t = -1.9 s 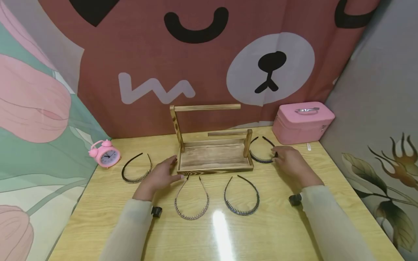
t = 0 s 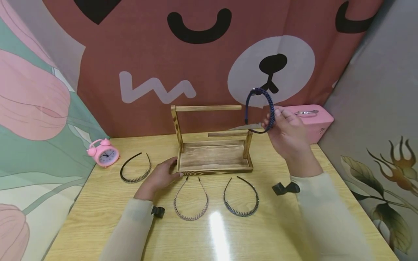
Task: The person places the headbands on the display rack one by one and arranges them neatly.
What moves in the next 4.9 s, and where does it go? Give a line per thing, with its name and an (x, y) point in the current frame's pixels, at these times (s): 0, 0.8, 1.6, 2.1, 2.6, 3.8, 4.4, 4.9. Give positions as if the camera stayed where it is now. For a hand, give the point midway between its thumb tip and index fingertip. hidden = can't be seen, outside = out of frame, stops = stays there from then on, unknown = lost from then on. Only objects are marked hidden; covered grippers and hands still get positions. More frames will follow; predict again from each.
dark navy beaded headband: (261, 109) (199, 88) (183, 115) (181, 117) stops
blue sparkly headband: (241, 199) (241, 199) (241, 199) (241, 199) (241, 199) (240, 195) (239, 195) (228, 180)
right hand: (275, 111) (207, 87) (186, 114) (183, 117) (196, 120) (251, 208) (252, 206) (243, 189)

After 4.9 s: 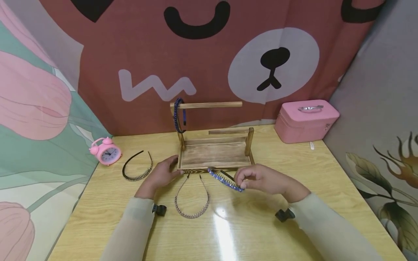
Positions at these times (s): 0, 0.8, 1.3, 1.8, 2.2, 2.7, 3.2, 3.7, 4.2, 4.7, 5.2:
blue sparkly headband: (226, 180) (207, 99) (193, 90) (188, 110) (187, 114) stops
pink beaded headband: (192, 199) (192, 199) (192, 199) (192, 199) (192, 199) (192, 199) (192, 199) (190, 199) (190, 198) (202, 155) (209, 98)
right hand: (243, 188) (217, 100) (199, 87) (190, 108) (188, 113) (193, 116) (202, 152) (204, 213) (204, 207) (215, 164) (219, 105)

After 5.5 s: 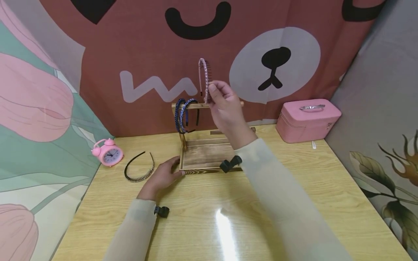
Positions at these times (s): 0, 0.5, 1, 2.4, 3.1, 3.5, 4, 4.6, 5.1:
pink beaded headband: (204, 80) (197, 106) (195, 116) stops
right hand: (213, 87) (201, 107) (196, 115) (197, 116) (228, 135) (254, 156) (254, 162) stops

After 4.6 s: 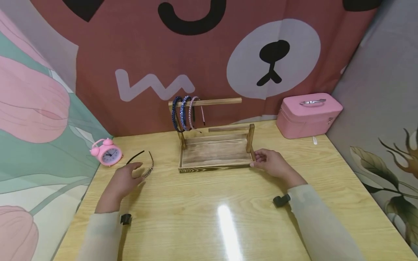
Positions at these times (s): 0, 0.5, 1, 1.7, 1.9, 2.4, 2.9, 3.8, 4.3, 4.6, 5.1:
black and silver rhinestone headband: (141, 166) (140, 167) (141, 160) (151, 154) (151, 152) (159, 156) (169, 152) (173, 148) (189, 106) (196, 92) (202, 97)
left hand: (145, 171) (141, 181) (145, 167) (147, 151) (151, 152) (157, 152) (160, 156) (166, 148) (182, 106) (189, 89) (200, 92)

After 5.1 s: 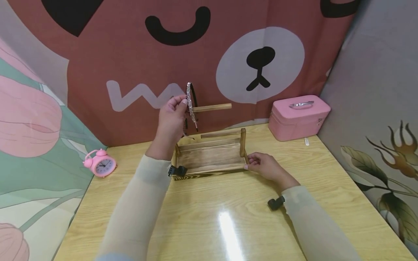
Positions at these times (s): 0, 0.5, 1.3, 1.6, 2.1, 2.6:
black and silver rhinestone headband: (191, 104) (197, 115) (199, 121) stops
left hand: (190, 98) (196, 108) (198, 110) (198, 110) (196, 112) (194, 115)

